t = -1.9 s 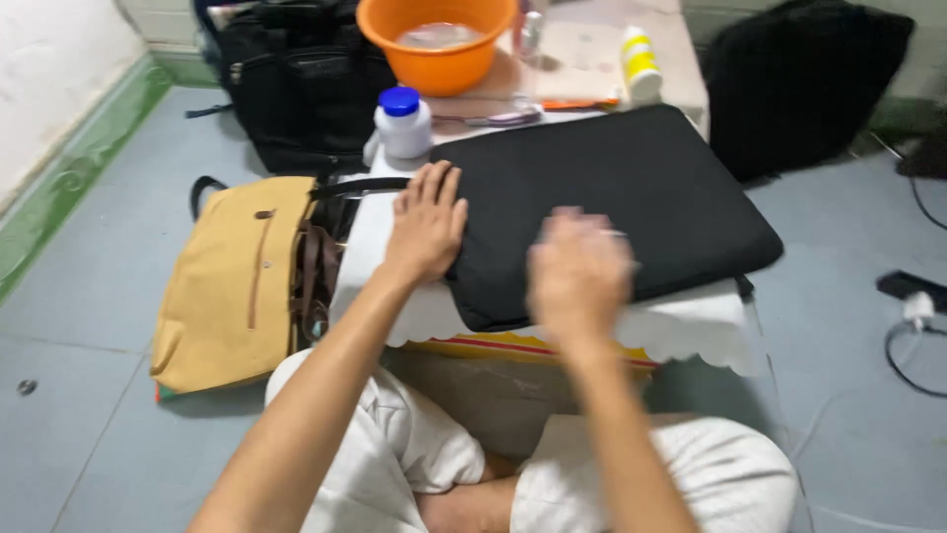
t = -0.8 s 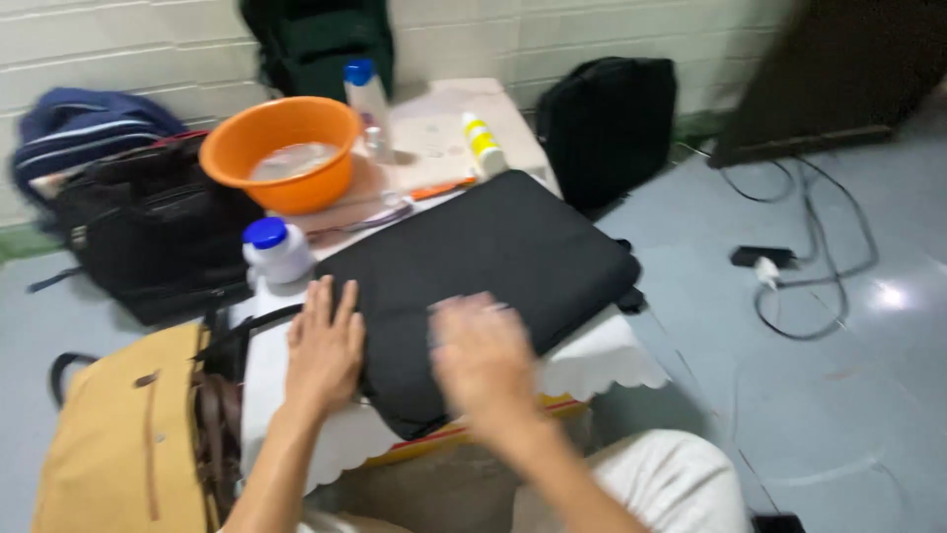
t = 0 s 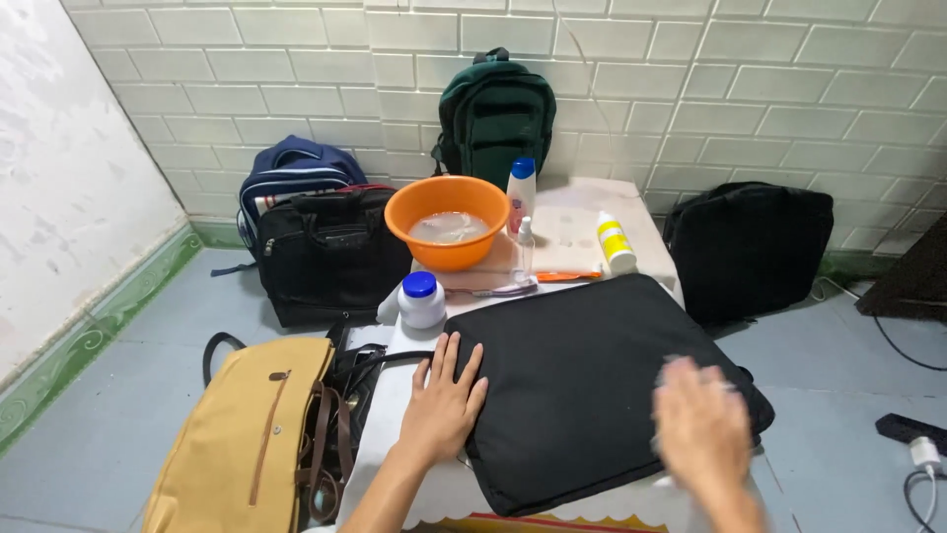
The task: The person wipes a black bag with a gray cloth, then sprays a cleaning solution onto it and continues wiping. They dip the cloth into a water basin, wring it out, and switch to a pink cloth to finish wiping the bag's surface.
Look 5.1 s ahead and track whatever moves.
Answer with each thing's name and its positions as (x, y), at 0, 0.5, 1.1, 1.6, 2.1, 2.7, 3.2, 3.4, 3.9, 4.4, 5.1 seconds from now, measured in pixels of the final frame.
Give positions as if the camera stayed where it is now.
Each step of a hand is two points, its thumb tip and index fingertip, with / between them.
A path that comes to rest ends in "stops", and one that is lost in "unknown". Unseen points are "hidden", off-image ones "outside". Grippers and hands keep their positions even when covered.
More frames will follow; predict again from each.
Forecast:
pinkish-gray wiping cloth: (688, 378) (548, 404) (721, 386) (653, 316) (667, 298) (664, 290) (618, 314) (660, 289) (620, 296) (602, 317) (533, 318)
left hand: (484, 385)/(475, 347) (490, 386)/(483, 346) (484, 387)/(482, 347) (487, 389)/(484, 351) (484, 384)/(483, 345) (484, 386)/(485, 344) (485, 387)/(485, 346) (484, 386)/(484, 347) (486, 384)/(485, 346) (486, 383)/(485, 346) (471, 377)/(455, 342)
right hand: (666, 394)/(672, 371) (516, 447)/(518, 400) (720, 349)/(734, 382) (632, 314)/(640, 320) (638, 294)/(664, 279) (633, 288)/(658, 273) (589, 336)/(599, 308) (627, 285)/(653, 272) (581, 301)/(603, 285) (559, 342)/(566, 311) (494, 339)/(501, 307)

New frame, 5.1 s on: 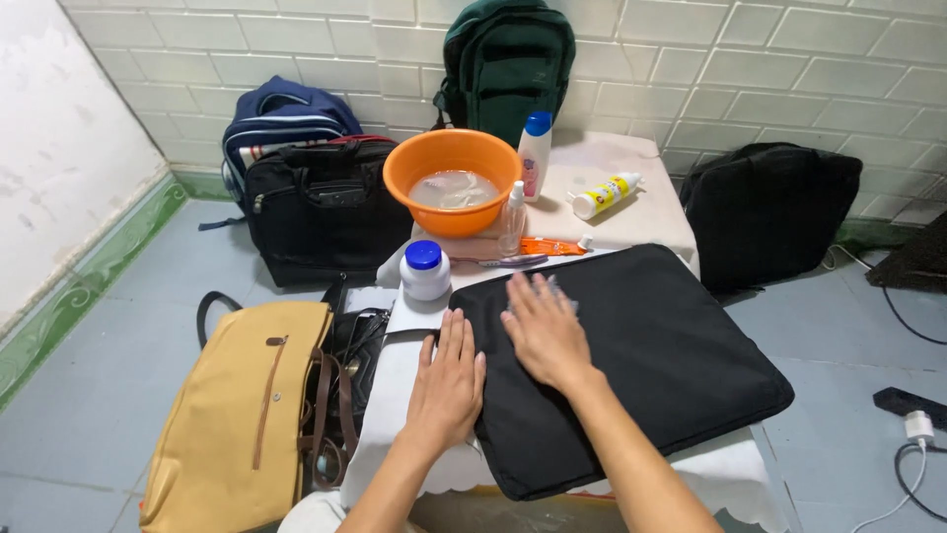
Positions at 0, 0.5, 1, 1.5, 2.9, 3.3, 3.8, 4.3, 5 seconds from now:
black laptop sleeve bag: (614, 367) (629, 360) (618, 357) (613, 361) (617, 360) (618, 375) (750, 312) (795, 335) (658, 362)
pinkish-gray wiping cloth: (547, 296) (497, 301) (544, 304) (651, 361) (621, 397) (792, 376) outside (658, 355) (729, 229)
dark gray cloth: hidden hidden hidden hidden hidden (788, 424) (922, 391) hidden hidden
left hand: (482, 361)/(464, 323) (474, 363)/(457, 318) (472, 357)/(456, 316) (494, 373)/(463, 326) (485, 367)/(453, 324) (501, 346)/(473, 347) (531, 342)/(484, 316) (551, 421)/(537, 394) (543, 438)/(534, 423)
right hand: (506, 319)/(513, 283) (464, 325)/(457, 296) (505, 331)/(504, 296) (600, 373)/(617, 337) (615, 413)/(613, 400) (747, 370)/(768, 386) outside (601, 354)/(601, 353) (737, 214)/(708, 222)

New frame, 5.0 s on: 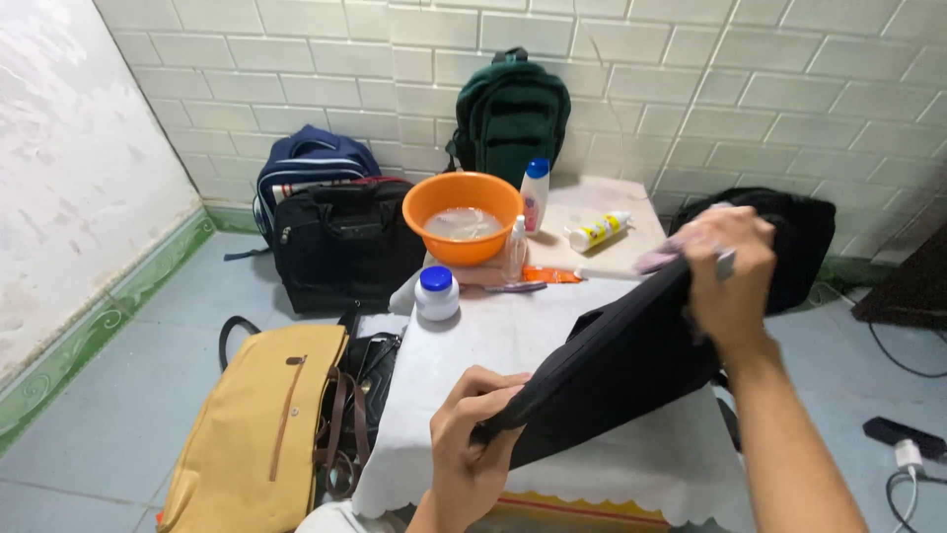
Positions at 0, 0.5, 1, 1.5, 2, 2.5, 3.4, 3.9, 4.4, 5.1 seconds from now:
black laptop sleeve bag: (629, 355) (675, 323) (627, 373) (668, 368) (561, 405) (516, 408) (565, 453) (586, 450) (635, 460) (635, 437)
pinkish-gray wiping cloth: (688, 252) (610, 335) (654, 250) (621, 302) (796, 242) (647, 321) (580, 365) (609, 350) (678, 313) (568, 287)
dark gray cloth: hidden hidden hidden (762, 340) (696, 363) (669, 372) hidden hidden hidden hidden
left hand: (534, 416)/(526, 397) (534, 404)/(526, 390) (538, 405)/(513, 398) (608, 376)/(549, 257) (542, 385)/(496, 401) (489, 398)/(442, 438) (542, 380)/(520, 374) (579, 393)/(541, 408) (598, 414)/(566, 442) (597, 345)/(588, 336)
right hand: (693, 239)/(672, 246) (587, 335)/(565, 330) (641, 235)/(623, 218) (592, 250)/(612, 287) (893, 130)/(854, 178) (640, 299)/(649, 351) (564, 404)/(548, 332) (624, 338)/(597, 311) (691, 281)/(680, 281) (562, 237)/(591, 261)

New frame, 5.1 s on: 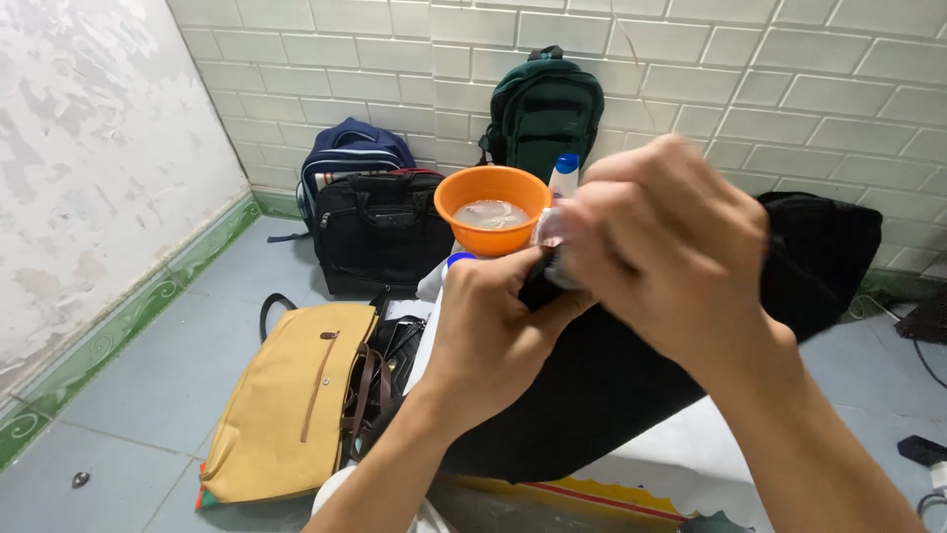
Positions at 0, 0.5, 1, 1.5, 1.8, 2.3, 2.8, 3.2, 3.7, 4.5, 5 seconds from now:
black laptop sleeve bag: (607, 378) (606, 377) (584, 401) (597, 376) (639, 358) (596, 361) (590, 375) (589, 373) (612, 366) (601, 334) (550, 406)
pinkish-gray wiping cloth: (556, 244) (563, 234) (551, 278) (723, 263) (715, 225) (701, 209) (693, 220) (691, 213) (718, 268) (549, 277) (564, 307)
left hand: (582, 301)/(575, 293) (599, 310)/(596, 302) (582, 347)/(571, 349) (557, 331)/(551, 314) (614, 324)/(570, 210) (604, 282)/(566, 275) (599, 300)/(570, 295) (595, 314)/(565, 306) (556, 337)/(506, 352) (527, 308)/(514, 298) (510, 331)/(494, 306)
right hand: (554, 201)/(578, 223) (623, 199)/(603, 208) (604, 242)/(574, 257) (759, 232)/(736, 287) (741, 166)/(725, 246) (746, 219)/(709, 212) (705, 217)/(705, 213) (734, 223)/(704, 212) (746, 234)/(717, 278) (559, 253)/(560, 252) (573, 283)/(559, 295)

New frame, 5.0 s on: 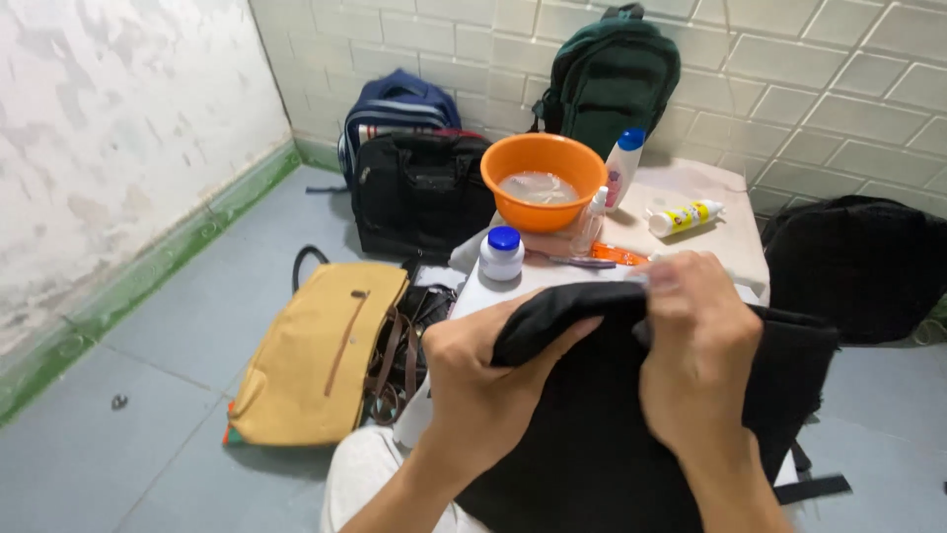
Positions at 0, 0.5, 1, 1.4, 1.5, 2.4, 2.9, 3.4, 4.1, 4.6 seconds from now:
black laptop sleeve bag: (621, 415) (602, 420) (641, 368) (595, 341) (598, 336) (650, 346) (643, 413) (639, 397) (605, 421) (649, 408)
pinkish-gray wiping cloth: (645, 303) (730, 347) (732, 273) (725, 224) (827, 188) (884, 171) (815, 225) (755, 273) (732, 302) hidden
left hand: (587, 326)/(571, 294) (529, 338)/(505, 302) (599, 381)/(549, 265) (622, 325)/(588, 312) (592, 326)/(552, 334) (635, 355)/(584, 369) (641, 250)/(650, 222) (629, 257)/(598, 239) (568, 249)/(557, 251) (822, 317)/(700, 291)
right hand: (663, 278)/(638, 287) (743, 302)/(752, 372) (770, 183)/(797, 284) (775, 180)/(778, 212) (863, 190)/(836, 183) (928, 181)/(854, 207) (763, 150)/(767, 288) (803, 239)/(744, 269) (765, 261)/(747, 323) (788, 174)/(786, 275)

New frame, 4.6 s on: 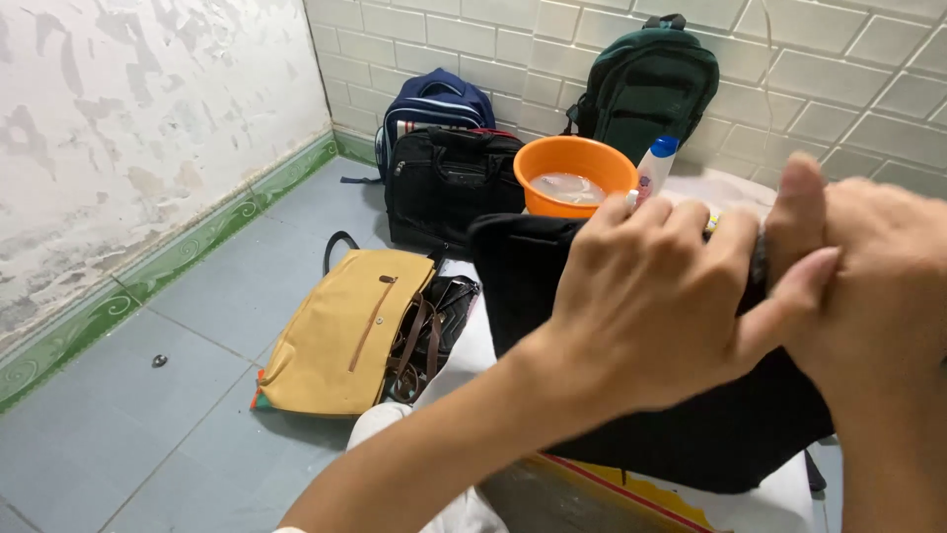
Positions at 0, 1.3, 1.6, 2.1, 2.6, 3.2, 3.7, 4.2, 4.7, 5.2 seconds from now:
black laptop sleeve bag: (666, 370) (670, 357) (698, 360) (696, 426) (647, 383) (645, 377) (709, 354) (599, 323) (594, 372) (647, 394)
pinkish-gray wiping cloth: hidden (799, 322) (829, 319) (733, 171) (745, 246) (809, 324) (808, 268) (790, 289) (790, 293) hidden
left hand: (821, 268)/(719, 259) (660, 231)/(633, 222) (627, 231)/(622, 214) (665, 316)/(687, 262) (669, 303)/(673, 255) (608, 274)/(591, 224) (760, 319)/(749, 209) (731, 303)/(703, 286) (712, 319)/(675, 318) (743, 359)/(701, 351)
right hand: (811, 167)/(804, 262) (838, 272)/(801, 344) (892, 255)/(849, 344) (685, 208)/(674, 224) (786, 219)/(721, 253) (845, 279)/(816, 340) (851, 205)/(841, 274) (835, 265)/(813, 272) (822, 269)/(785, 261) (896, 307)/(843, 287)

